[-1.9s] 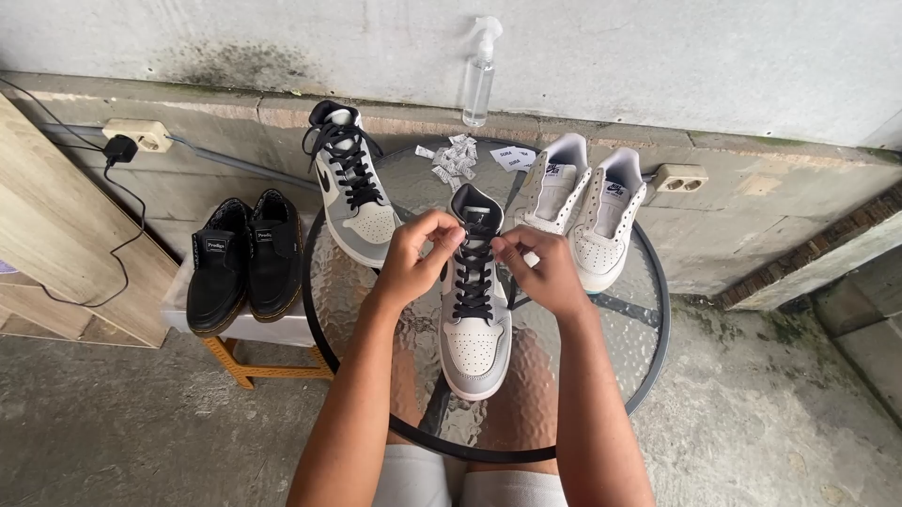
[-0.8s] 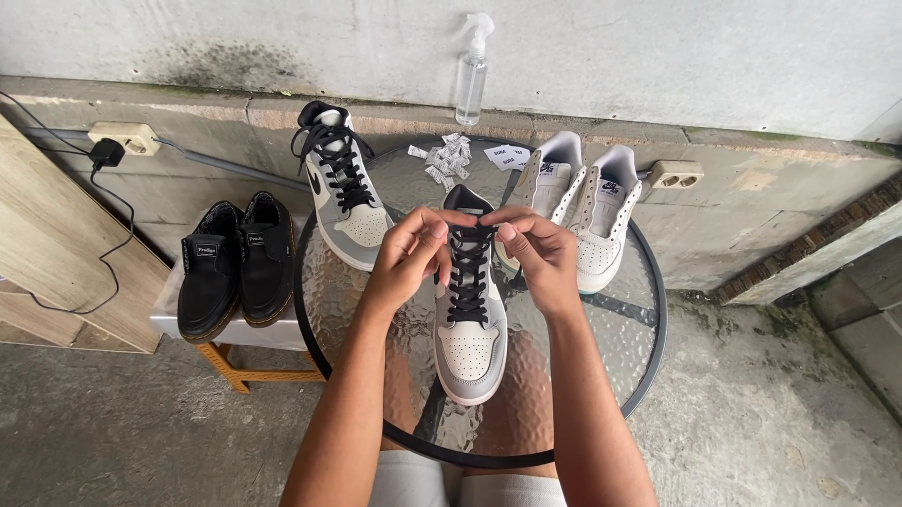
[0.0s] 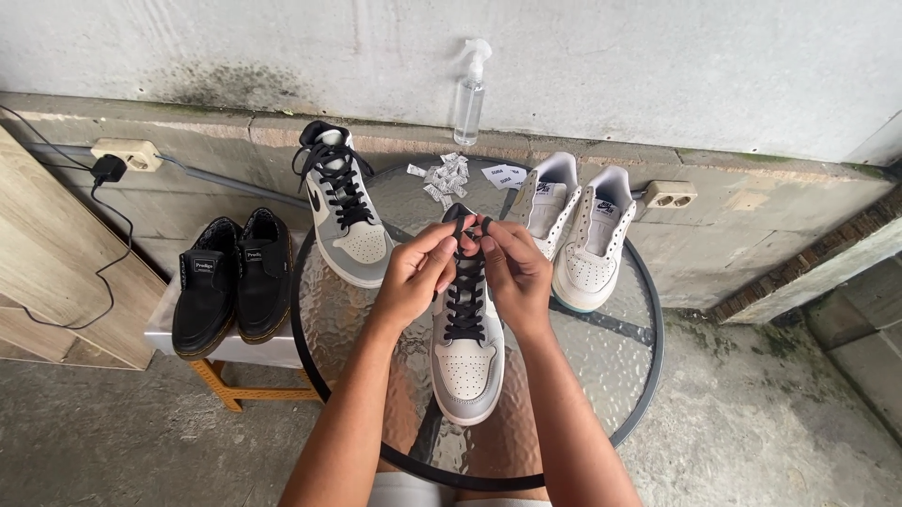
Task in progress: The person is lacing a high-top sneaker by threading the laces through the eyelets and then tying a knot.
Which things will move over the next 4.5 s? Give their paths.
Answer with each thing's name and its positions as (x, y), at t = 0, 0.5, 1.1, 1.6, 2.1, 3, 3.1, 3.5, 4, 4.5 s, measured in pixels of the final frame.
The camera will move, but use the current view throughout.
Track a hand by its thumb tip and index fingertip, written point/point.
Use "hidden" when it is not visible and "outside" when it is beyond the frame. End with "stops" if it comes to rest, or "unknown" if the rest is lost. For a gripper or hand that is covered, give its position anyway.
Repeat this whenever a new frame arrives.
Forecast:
left hand: (451, 240)/(470, 222) (469, 251)/(467, 247) (471, 241)/(477, 219) (476, 273)/(482, 259) (468, 256)/(461, 241) (463, 241)/(487, 223) (466, 244)/(486, 223) (463, 235)/(473, 217) (467, 251)/(473, 229) (451, 240)/(454, 238)
right hand: (489, 238)/(484, 217) (480, 244)/(489, 233) (476, 244)/(473, 236) (488, 233)/(480, 235) (493, 232)/(487, 233) (486, 244)/(486, 242) (490, 244)/(489, 242) (494, 243)/(494, 245) (505, 256)/(508, 262) (497, 267)/(505, 267)

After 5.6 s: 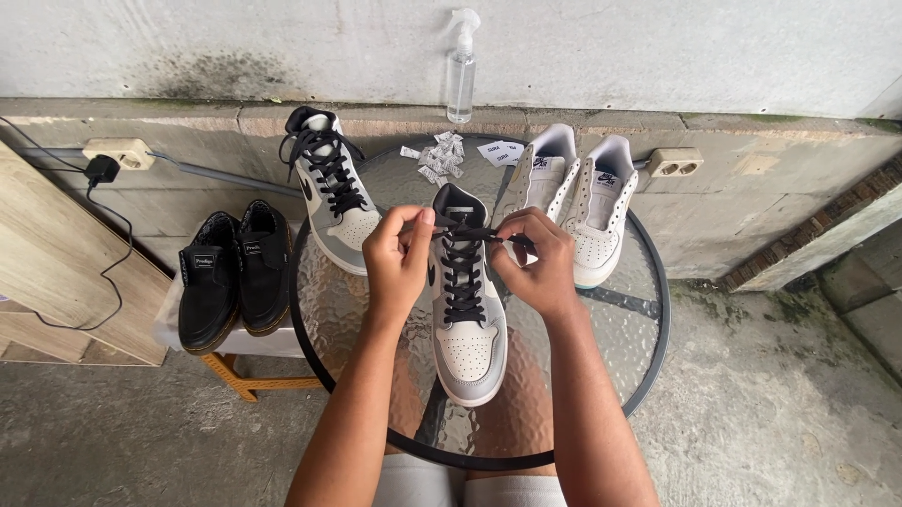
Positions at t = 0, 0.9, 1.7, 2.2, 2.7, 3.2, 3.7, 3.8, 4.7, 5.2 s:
left hand: (426, 214)/(431, 218) (463, 218)/(453, 203) (463, 201)/(465, 194) (449, 230)/(456, 196) (453, 279)/(452, 270) (489, 281)/(467, 264) (453, 265)/(453, 259) (439, 257)/(442, 248) (435, 250)/(440, 237) (446, 255)/(449, 243)
right hand: (493, 242)/(500, 241) (490, 246)/(490, 240) (472, 268)/(474, 264) (476, 249)/(487, 238) (471, 200)/(471, 192) (467, 213)/(470, 213) (481, 206)/(484, 204) (489, 208)/(491, 206) (488, 219)/(491, 200) (447, 221)/(448, 218)

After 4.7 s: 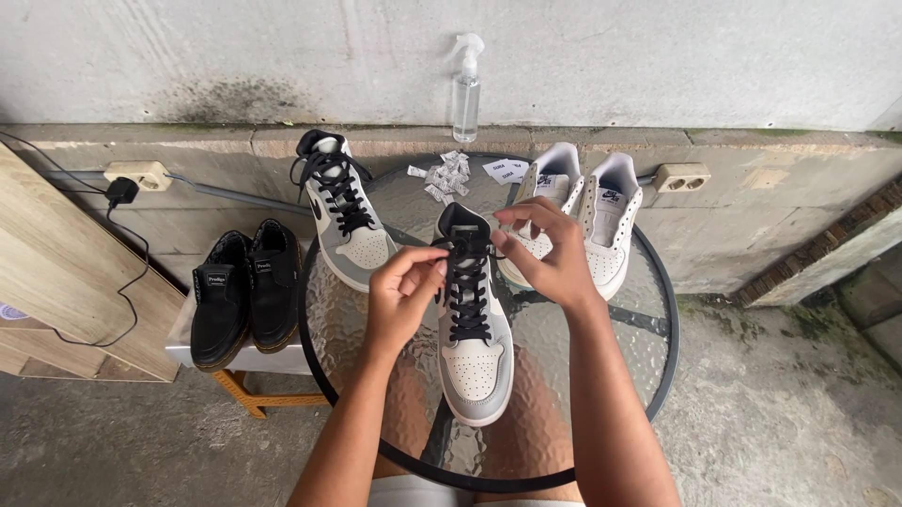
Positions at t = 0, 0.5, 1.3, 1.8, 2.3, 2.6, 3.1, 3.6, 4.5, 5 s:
left hand: (440, 266)/(445, 253) (451, 271)/(454, 260) (437, 261)/(440, 249) (428, 253)/(433, 243) (417, 251)/(421, 241) (416, 254)/(419, 246) (425, 259)/(428, 249) (426, 258)/(428, 248) (441, 254)/(441, 253) (463, 270)/(441, 242)
right hand: (491, 236)/(495, 217) (451, 238)/(452, 235) (489, 252)/(481, 230) (500, 258)/(497, 249) (515, 259)/(511, 255) (520, 259)/(518, 256) (451, 272)/(464, 273) (460, 268)/(464, 274) (495, 279)/(496, 285) (504, 250)/(517, 264)

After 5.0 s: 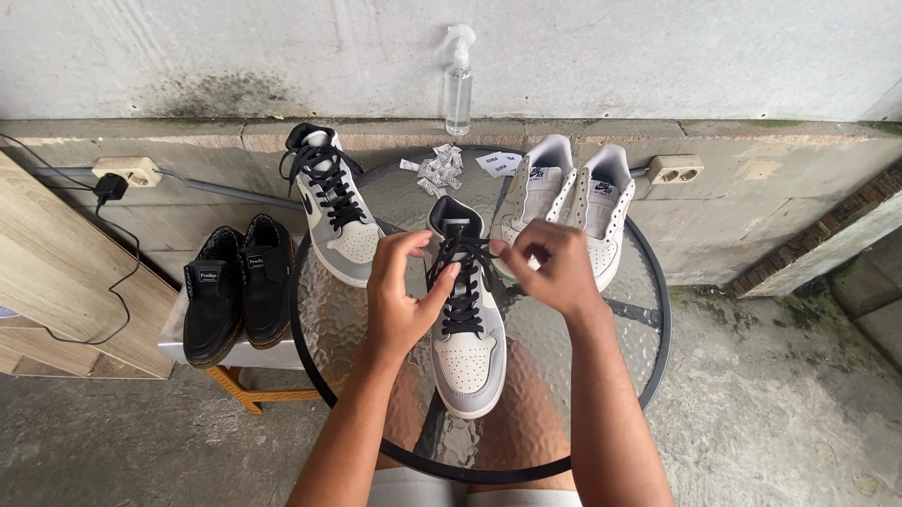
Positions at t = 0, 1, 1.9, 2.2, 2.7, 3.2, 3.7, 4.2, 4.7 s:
left hand: (455, 264)/(432, 237) (427, 256)/(417, 243) (404, 236)/(400, 221) (398, 238)/(395, 224) (395, 241)/(390, 226) (394, 240)/(387, 226) (393, 241)/(386, 226) (415, 267)/(411, 230) (432, 256)/(437, 242)
right hand: (496, 244)/(509, 257) (487, 256)/(488, 244) (502, 262)/(501, 254) (507, 263)/(506, 257) (512, 261)/(512, 255) (515, 259)/(515, 253) (517, 257)/(516, 252) (507, 258)/(507, 247) (460, 266)/(469, 232)

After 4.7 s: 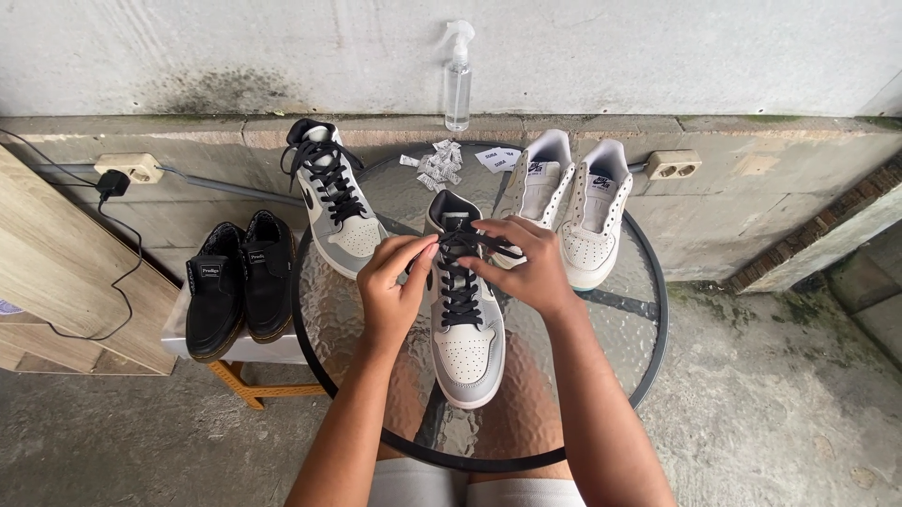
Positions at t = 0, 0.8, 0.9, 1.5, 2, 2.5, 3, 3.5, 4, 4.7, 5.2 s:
left hand: (433, 247)/(437, 234) (413, 238)/(420, 238) (411, 237)/(419, 237) (404, 243)/(413, 246) (389, 242)/(400, 237) (390, 240)/(393, 236) (439, 260)/(424, 240) (420, 250)/(420, 235) (456, 267)/(443, 260) (432, 256)/(428, 257) (425, 259)/(423, 254)
right hand: (460, 257)/(469, 223) (462, 239)/(454, 232) (463, 238)/(455, 232) (466, 240)/(458, 234) (467, 240)/(459, 233) (476, 244)/(473, 226) (489, 246)/(487, 234) (486, 247)/(485, 238) (483, 256)/(481, 234) (477, 255)/(481, 232) (480, 257)/(486, 237)

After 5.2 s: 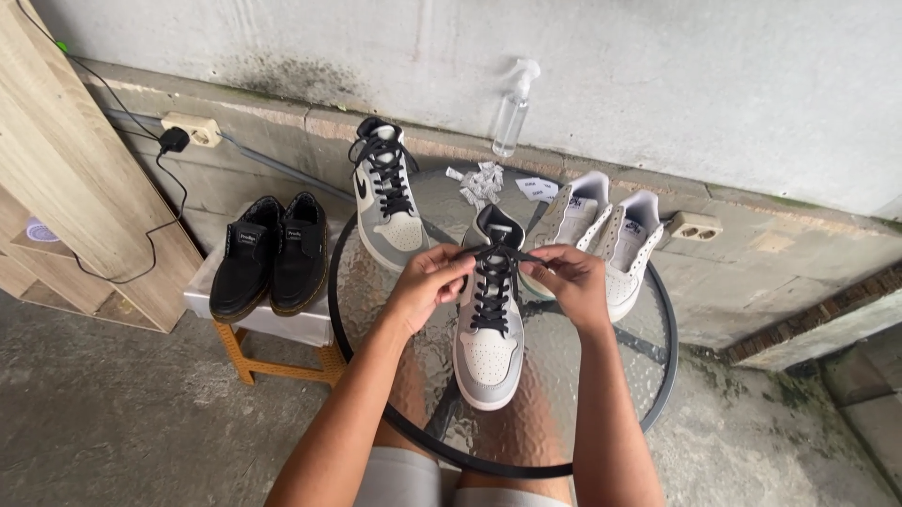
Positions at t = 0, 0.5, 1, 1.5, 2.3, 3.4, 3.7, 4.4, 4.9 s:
left hand: (471, 262)/(469, 258) (478, 268)/(475, 259) (470, 261)/(472, 248) (480, 270)/(477, 263) (469, 258)/(469, 255) (463, 252)/(464, 253) (458, 249)/(459, 251) (461, 257)/(461, 259) (477, 262)/(485, 256)
right hand: (522, 271)/(532, 253) (523, 273)/(532, 258) (526, 274)/(533, 268) (535, 269)/(538, 268) (541, 270)/(546, 267) (542, 265)/(545, 268) (546, 262)/(548, 273) (547, 266)/(548, 276) (523, 264)/(530, 260)

